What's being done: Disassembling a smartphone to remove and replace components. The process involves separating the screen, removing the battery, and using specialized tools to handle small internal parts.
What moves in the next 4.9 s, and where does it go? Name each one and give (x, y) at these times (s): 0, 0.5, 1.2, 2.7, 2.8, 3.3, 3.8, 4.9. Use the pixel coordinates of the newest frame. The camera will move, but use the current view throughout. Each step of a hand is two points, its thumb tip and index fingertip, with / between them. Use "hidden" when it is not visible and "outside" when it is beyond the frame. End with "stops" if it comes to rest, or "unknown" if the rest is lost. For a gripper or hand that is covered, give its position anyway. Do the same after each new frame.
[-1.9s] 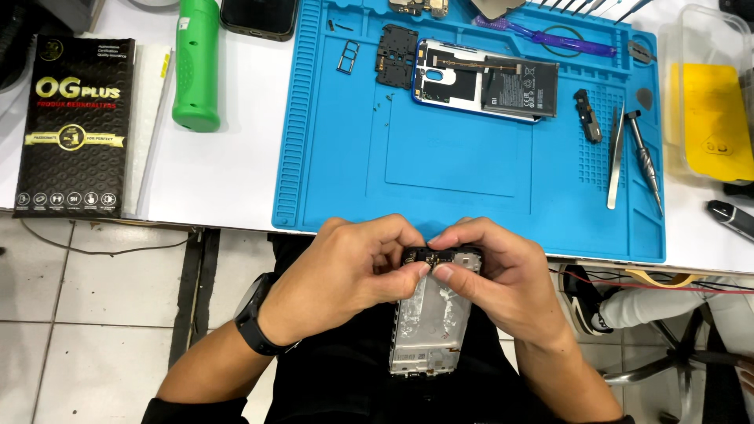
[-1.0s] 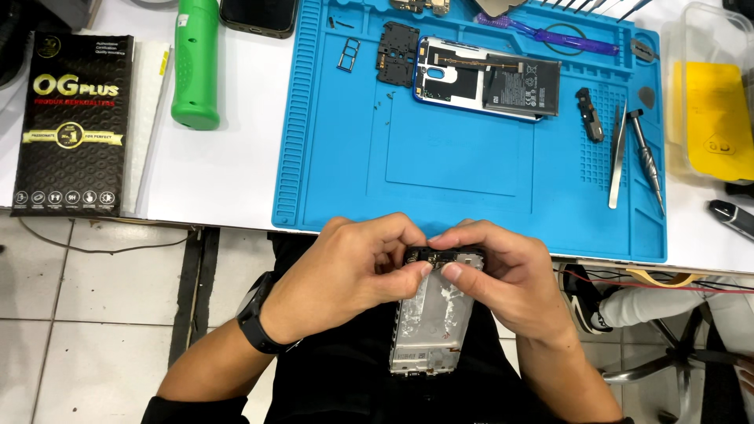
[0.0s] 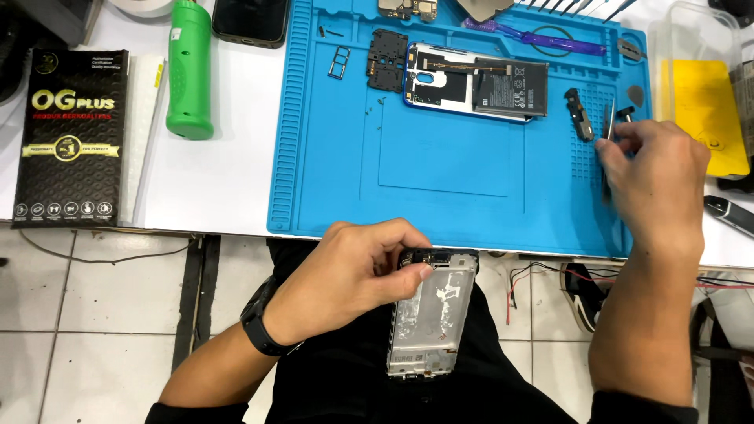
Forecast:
phone screen and metal frame assembly: (430, 314) (428, 313) (426, 311) (425, 311) (425, 312) (427, 311) (428, 307) (424, 298)
metal tweezers: (608, 153) (641, 227) (484, 259) (460, 267) (461, 267) (479, 265) (533, 262) (486, 300)
left hand: (427, 271)/(423, 263) (424, 268)/(423, 260) (424, 265)/(427, 255) (418, 267)/(424, 259) (415, 269)/(422, 260) (422, 270)/(430, 258) (423, 263)/(423, 260) (419, 254)/(418, 250)
right hand: (604, 141)/(615, 134) (656, 189)/(646, 173) (454, 259)/(451, 244) (435, 258)/(431, 256) (436, 259)/(429, 257) (451, 260)/(436, 255) (500, 262)/(491, 215) (457, 282)/(466, 278)

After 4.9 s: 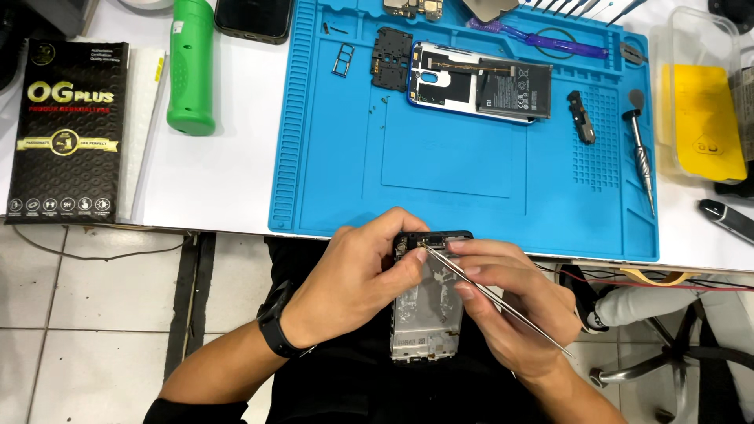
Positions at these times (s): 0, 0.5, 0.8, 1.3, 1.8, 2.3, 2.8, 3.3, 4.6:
metal tweezers: (496, 300) (498, 301) (500, 300) (503, 300) (503, 309) (501, 312) (503, 311) (503, 310) (510, 313)
left hand: (423, 254)/(423, 250) (424, 258)/(425, 252) (424, 260)/(429, 253) (419, 260)/(435, 253) (423, 259)/(433, 262) (422, 259)/(428, 265) (421, 258)/(427, 266) (421, 260)/(427, 267) (424, 259)/(433, 262)

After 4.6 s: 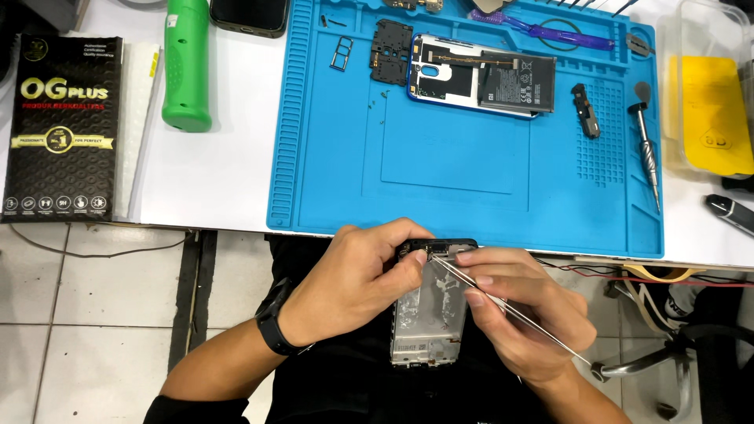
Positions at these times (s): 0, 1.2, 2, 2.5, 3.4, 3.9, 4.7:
phone screen and metal frame assembly: (430, 304) (430, 304) (430, 304) (430, 304) (439, 305) (444, 305) (450, 279)
metal tweezers: (511, 311) (510, 310) (511, 311) (510, 312) (515, 266) (530, 268) (526, 244)
left hand: (424, 256)/(433, 259) (422, 258)/(429, 264) (422, 260)/(427, 265) (421, 259)/(426, 265) (427, 258)/(455, 247) (430, 267)/(452, 257) (418, 249)/(442, 229)
right hand: (467, 292)/(484, 285) (465, 291)/(480, 287) (466, 294)/(482, 289) (464, 294)/(479, 290) (475, 254)/(476, 240) (488, 254)/(492, 243) (457, 248)/(484, 200)

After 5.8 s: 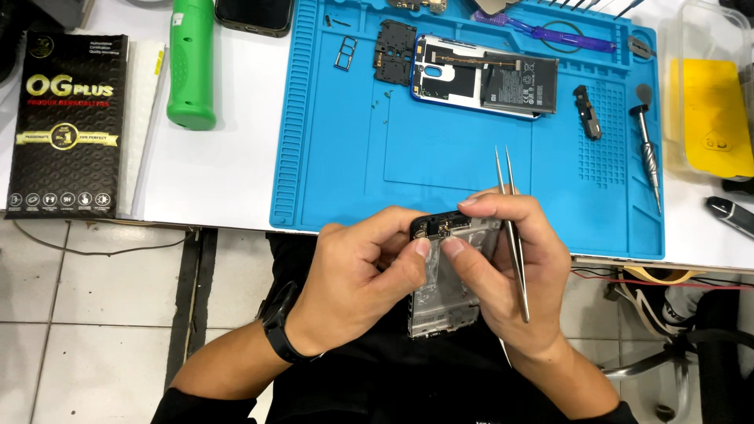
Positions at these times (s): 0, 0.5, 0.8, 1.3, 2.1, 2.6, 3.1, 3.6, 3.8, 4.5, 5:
metal tweezers: (515, 236) (517, 238) (518, 237) (521, 243) (523, 245) (522, 249) (516, 243) (514, 245) (521, 247) stops
left hand: (426, 244)/(437, 233) (433, 248)/(439, 236) (434, 252)/(440, 238) (434, 252)/(440, 247) (436, 250)/(443, 241) (438, 253)/(448, 242) (437, 252)/(447, 240) (435, 252)/(448, 242) (439, 251)/(446, 250) (440, 251)/(454, 250) (439, 253)/(454, 249)
right hand: (451, 242)/(470, 209) (453, 245)/(470, 217) (454, 248)/(473, 224) (455, 249)/(471, 226) (461, 244)/(476, 222) (457, 248)/(473, 227) (450, 245)/(472, 225) (448, 247)/(474, 228) (450, 247)/(481, 232) stops

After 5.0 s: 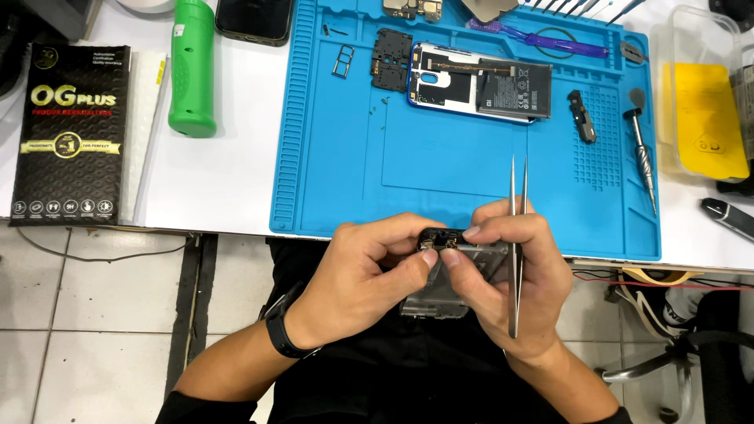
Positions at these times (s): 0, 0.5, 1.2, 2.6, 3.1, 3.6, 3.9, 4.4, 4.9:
phone screen and metal frame assembly: (448, 273) (449, 276) (457, 290) (462, 288) (498, 262) (498, 262) (508, 252) (486, 207) (418, 191)
metal tweezers: (516, 250) (519, 249) (525, 238) (545, 239) (593, 220) (594, 216) (607, 213) (598, 211) (522, 234)
left hand: (436, 254)/(451, 249) (435, 254)/(453, 247) (435, 250)/(462, 240) (432, 252)/(457, 219) (439, 272)/(466, 227) (439, 278)/(469, 228) (450, 279)/(474, 230) (416, 223)/(418, 163) (404, 205)/(373, 133)
right hand: (447, 251)/(477, 237) (447, 252)/(477, 235) (461, 247)/(489, 226) (475, 242)/(508, 226) (524, 212)/(558, 199) (527, 209)/(561, 198) (550, 205)/(582, 192) (553, 204)/(578, 154) (462, 238)/(482, 193)

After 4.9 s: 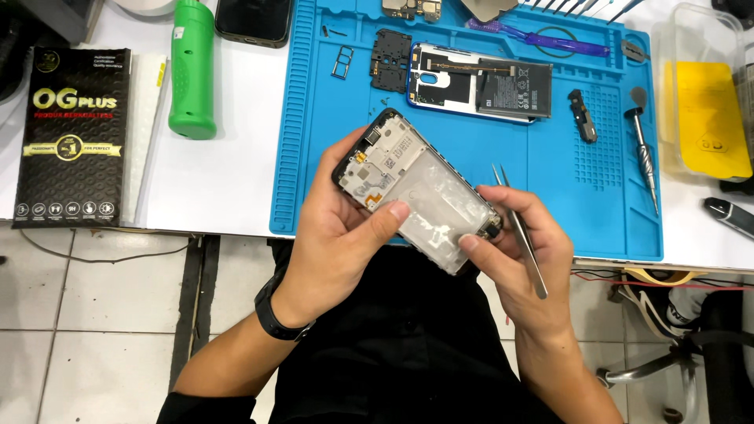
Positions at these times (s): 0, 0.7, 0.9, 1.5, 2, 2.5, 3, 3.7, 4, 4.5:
phone screen and metal frame assembly: (417, 191) (392, 195) (393, 205) (404, 228) (412, 233) (410, 235) (408, 236) (409, 233) stops
metal tweezers: (522, 234) (666, 183) (626, 170) (608, 168) stops
left hand: (403, 206)/(372, 133) (377, 185)/(348, 116) (382, 192)/(356, 116) (398, 212)/(389, 123) (405, 222)/(415, 139) (403, 220)/(401, 129) (401, 216)/(397, 131) (394, 206)/(395, 128) stops
right hand: (462, 238)/(482, 193) (625, 200)/(618, 215) (608, 178)/(633, 224) (519, 186)/(514, 179) (458, 215)/(456, 199) (458, 216)/(453, 200) (456, 217)/(454, 199) (456, 212)/(455, 194) stops

